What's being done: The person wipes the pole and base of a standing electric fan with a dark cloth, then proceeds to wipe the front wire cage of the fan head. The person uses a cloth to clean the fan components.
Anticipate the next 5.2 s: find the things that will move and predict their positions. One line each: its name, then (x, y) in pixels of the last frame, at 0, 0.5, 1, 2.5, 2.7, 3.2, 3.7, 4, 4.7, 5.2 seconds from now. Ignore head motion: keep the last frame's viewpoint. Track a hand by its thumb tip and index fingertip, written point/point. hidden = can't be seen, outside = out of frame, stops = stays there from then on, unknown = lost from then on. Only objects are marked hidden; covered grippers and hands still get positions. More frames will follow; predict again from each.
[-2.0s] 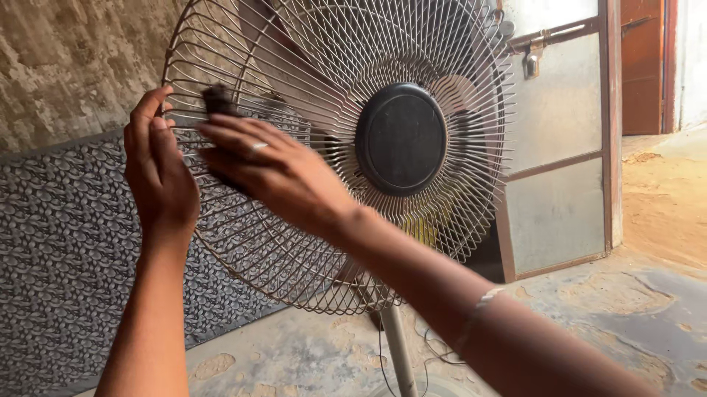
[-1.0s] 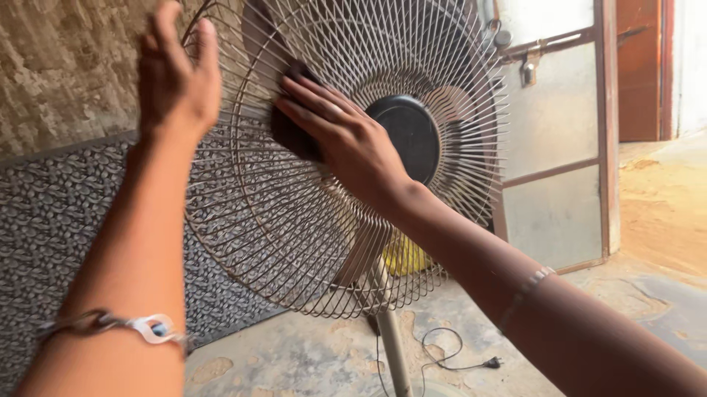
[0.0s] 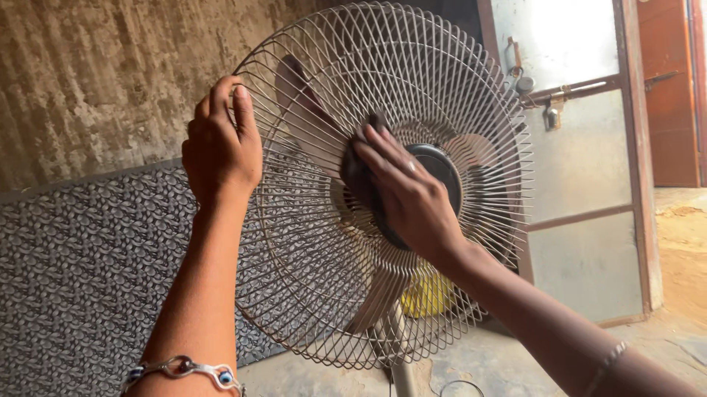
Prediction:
dark cloth: (361, 165) (267, 65) (361, 152) (271, 170) (301, 220) (255, 161) (345, 261) (368, 110) (361, 112) (328, 17)
left hand: (241, 90)/(234, 80) (226, 89)/(228, 72) (225, 89)/(226, 72) (220, 120)/(223, 90) (216, 127)/(222, 98) (230, 158)/(209, 128) (229, 155)/(210, 124) (256, 102)/(232, 62) (276, 84)/(249, 57) (283, 84)/(253, 52)
right hand: (373, 173)/(356, 144) (256, 97)/(245, 59) (372, 171)/(348, 147) (288, 200)/(260, 166) (327, 238)/(293, 219) (273, 197)/(250, 168) (363, 277)/(338, 275) (382, 137)/(361, 112) (353, 164)/(353, 120) (320, 28)/outside

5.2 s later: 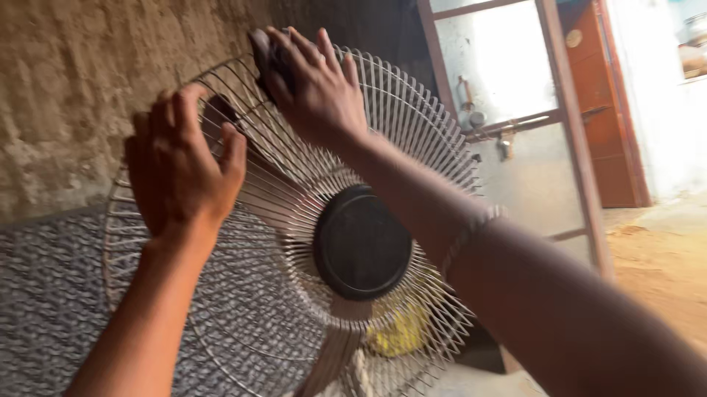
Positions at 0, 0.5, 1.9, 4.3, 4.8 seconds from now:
dark cloth: (274, 64) (293, 100) (333, 112) (401, 127) (413, 131)
left hand: (227, 127)/(194, 97) (215, 109)/(182, 85) (244, 84)/(221, 38) unknown
right hand: (265, 74)/(274, 29) (293, 119)/(277, 75) (342, 123)/(341, 79) (410, 131)/(421, 107) (418, 130)/(429, 99)

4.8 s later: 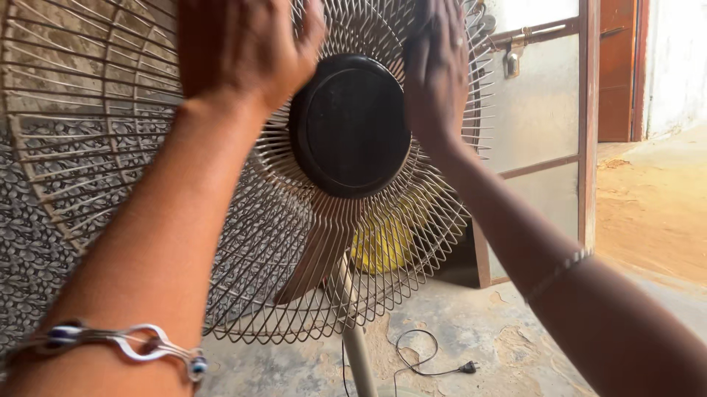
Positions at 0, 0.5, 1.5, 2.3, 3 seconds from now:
dark cloth: (418, 39) (347, 187) (193, 31) (172, 80) (178, 78)
left hand: (309, 1)/(285, 1) (300, 16)/(273, 18) (110, 29)/(87, 3) (98, 38)/(105, 23) (90, 30)/(92, 30)
right hand: (423, 37)/outside (370, 199)/(350, 168) (232, 58)/(214, 5) (175, 126)/(142, 62) (190, 128)/(159, 63)

